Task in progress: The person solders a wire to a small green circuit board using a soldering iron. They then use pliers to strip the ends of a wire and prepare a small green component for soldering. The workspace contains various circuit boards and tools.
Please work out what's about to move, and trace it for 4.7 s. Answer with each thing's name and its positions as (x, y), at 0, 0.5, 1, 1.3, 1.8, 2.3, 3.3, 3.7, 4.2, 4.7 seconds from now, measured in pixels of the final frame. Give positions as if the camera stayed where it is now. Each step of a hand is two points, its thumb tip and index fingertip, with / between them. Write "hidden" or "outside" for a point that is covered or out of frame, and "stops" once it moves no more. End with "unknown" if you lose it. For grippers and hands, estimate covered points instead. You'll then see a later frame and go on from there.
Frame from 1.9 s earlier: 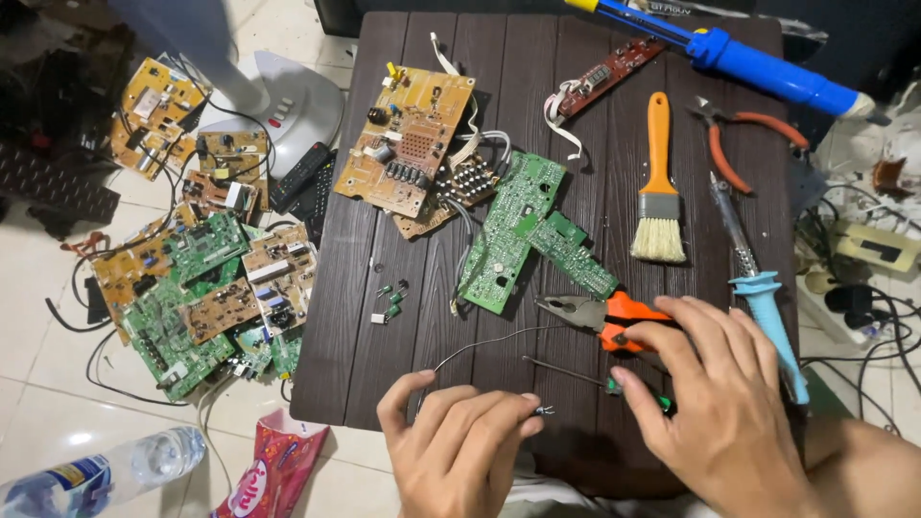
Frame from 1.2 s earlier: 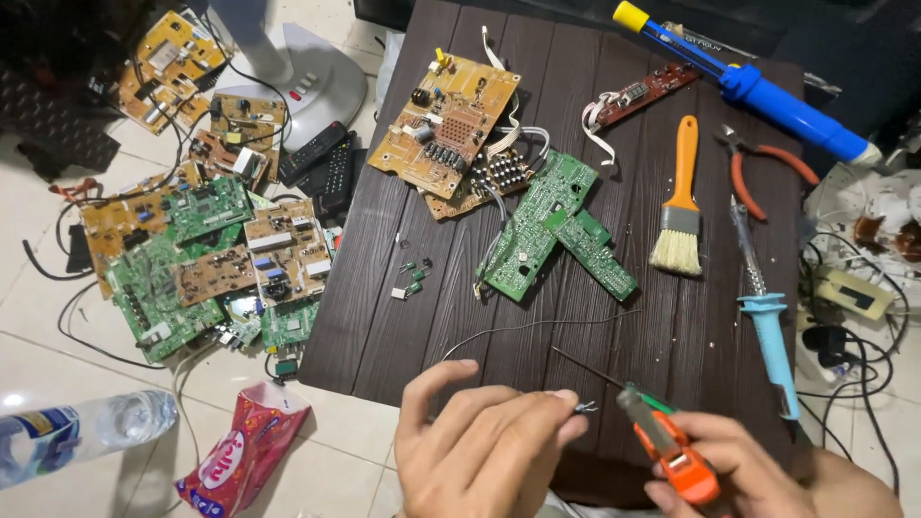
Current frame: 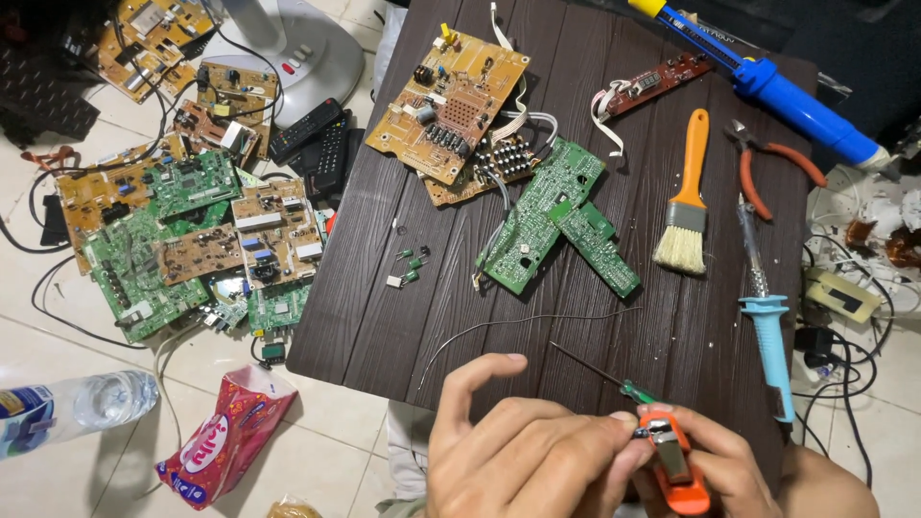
orange-handled combination pliers: (676, 468) (676, 465) (676, 462) (674, 461) (674, 463) (681, 465) (682, 462) (688, 462) (694, 462) (699, 468)
small green component with wire leads: (640, 430) (643, 432) (644, 425) (635, 422) (632, 422) (642, 434) (647, 429) (647, 433) (648, 437) (651, 446)
left hand: (641, 425)/(625, 437) (644, 421)/(625, 440) (649, 425)/(623, 426) (637, 426)/(616, 417) (627, 418)/(610, 424) (644, 433)/(622, 432) (652, 426)/(627, 429) (649, 431)/(622, 436) (646, 434)/(617, 444) (645, 446)/(623, 452)
right hand: (644, 483)/(646, 456) (640, 467)/(666, 451) (646, 467)/(674, 453) (653, 472)/(672, 454) (660, 487)/(675, 466) (665, 488)/(673, 457) (645, 459)/(678, 456) (664, 460)/(689, 457) (680, 474)/(697, 453) (691, 500)/(683, 451)

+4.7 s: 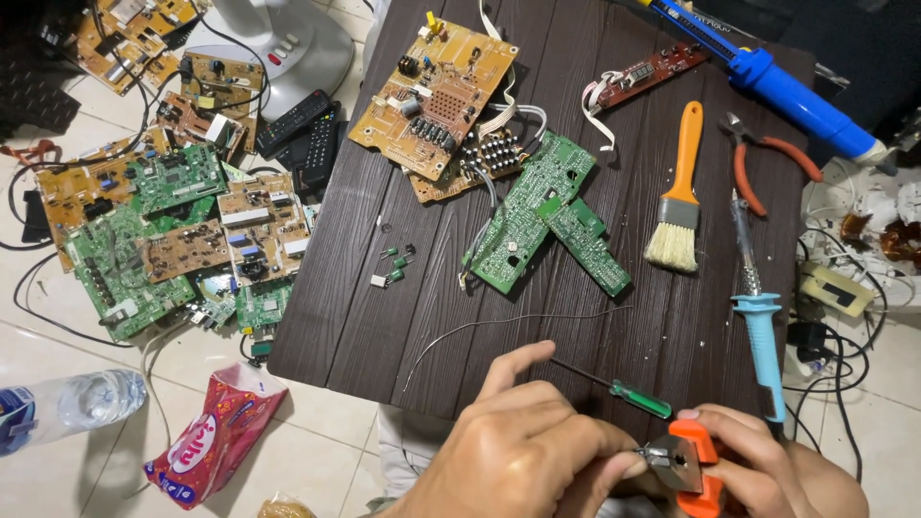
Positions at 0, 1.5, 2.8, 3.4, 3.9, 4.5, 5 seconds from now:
orange-handled combination pliers: (692, 468) (680, 469) (677, 470) (686, 471) (687, 472) (703, 424) (646, 354)
small green component with wire leads: (642, 452) (643, 449) (650, 437) (654, 458) (656, 464) (624, 430) (578, 411)
left hand: (635, 452)/(613, 457) (654, 462)/(625, 445) (642, 432)/(636, 441) (659, 462)/(641, 453) (664, 474)/(646, 460) (628, 432)/(615, 425) (577, 414)/(572, 413)
right hand: (684, 499)/(675, 450) (650, 484)/(675, 461) (667, 489)/(677, 472) (674, 502)/(677, 463) (684, 504)/(688, 464) (673, 442)/(691, 421) (648, 397)/(663, 359)

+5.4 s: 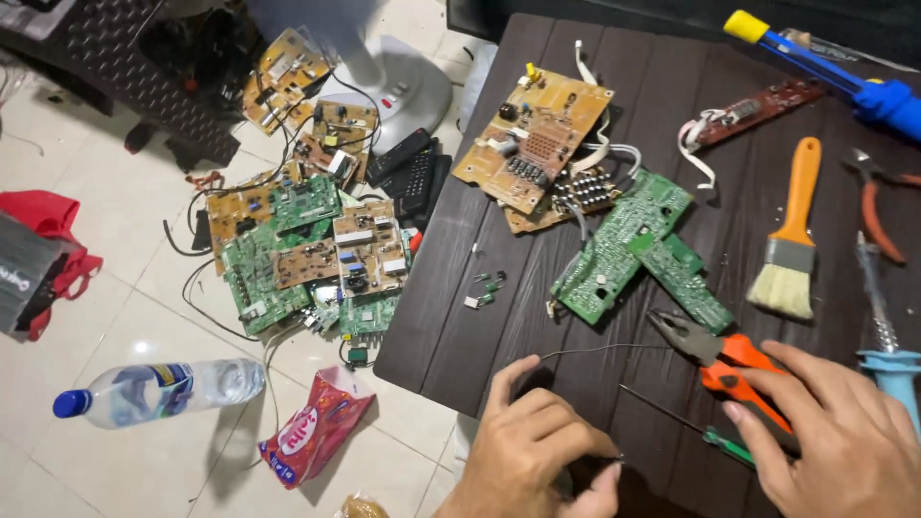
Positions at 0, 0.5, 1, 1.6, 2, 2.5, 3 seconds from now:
small green component with wire leads: (619, 459) (635, 448) (654, 463) (653, 467) (622, 447) (483, 300) (484, 302)
small white component: (472, 302) (472, 302) (472, 302) (472, 302) (472, 302) (474, 315) (475, 328)
left hand: (617, 455)/(609, 453) (632, 443)/(624, 443) (650, 452)/(642, 451) (653, 455)/(640, 457) (614, 436)/(603, 431) (477, 313)/(473, 299) (475, 336)/(470, 325)
right hand: (736, 408)/(748, 371) (666, 463)/(675, 439) (661, 469)/(664, 452) (662, 473)/(664, 456) (649, 468)/(658, 430) (618, 480)/(629, 440) (619, 475)/(625, 438)

